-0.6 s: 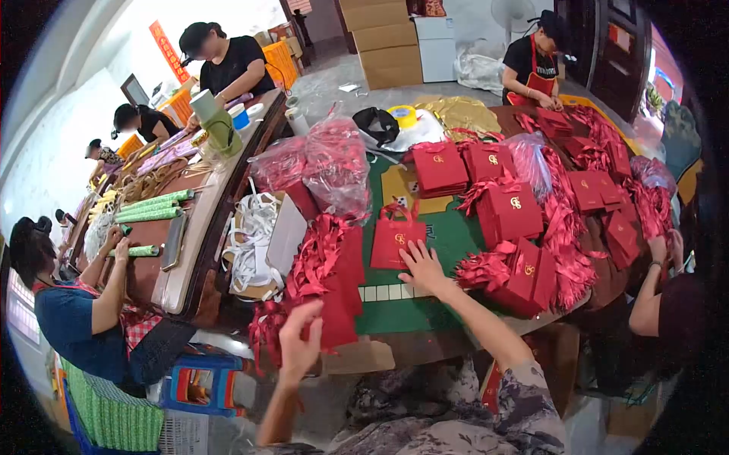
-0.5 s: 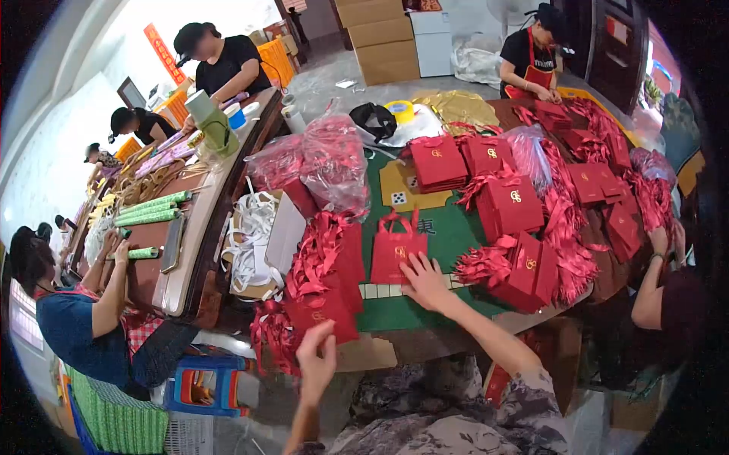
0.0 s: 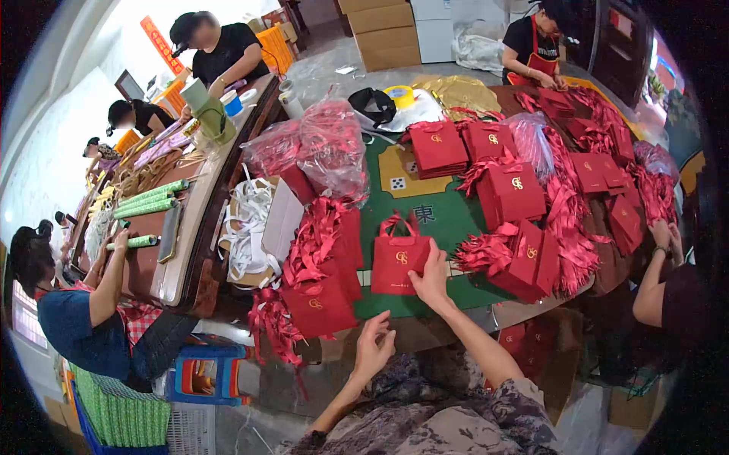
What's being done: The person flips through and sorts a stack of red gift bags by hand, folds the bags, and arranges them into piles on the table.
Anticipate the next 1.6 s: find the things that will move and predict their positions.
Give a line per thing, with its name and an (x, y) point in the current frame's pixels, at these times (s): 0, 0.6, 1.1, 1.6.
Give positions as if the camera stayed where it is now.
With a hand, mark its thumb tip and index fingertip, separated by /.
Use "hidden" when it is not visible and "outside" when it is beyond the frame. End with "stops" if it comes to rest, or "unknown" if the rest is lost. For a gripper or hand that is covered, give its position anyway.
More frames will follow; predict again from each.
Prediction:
red gift bag with ribbon handles: (401, 264) (344, 321) (321, 318) (323, 323)
left hand: (393, 334)/(387, 313) (338, 335)/(305, 323) (313, 332)/(287, 326) (307, 335)/(285, 327)
right hand: (410, 273)/(432, 242) (374, 319)/(372, 297) (359, 339)/(357, 316) (357, 342)/(362, 317)

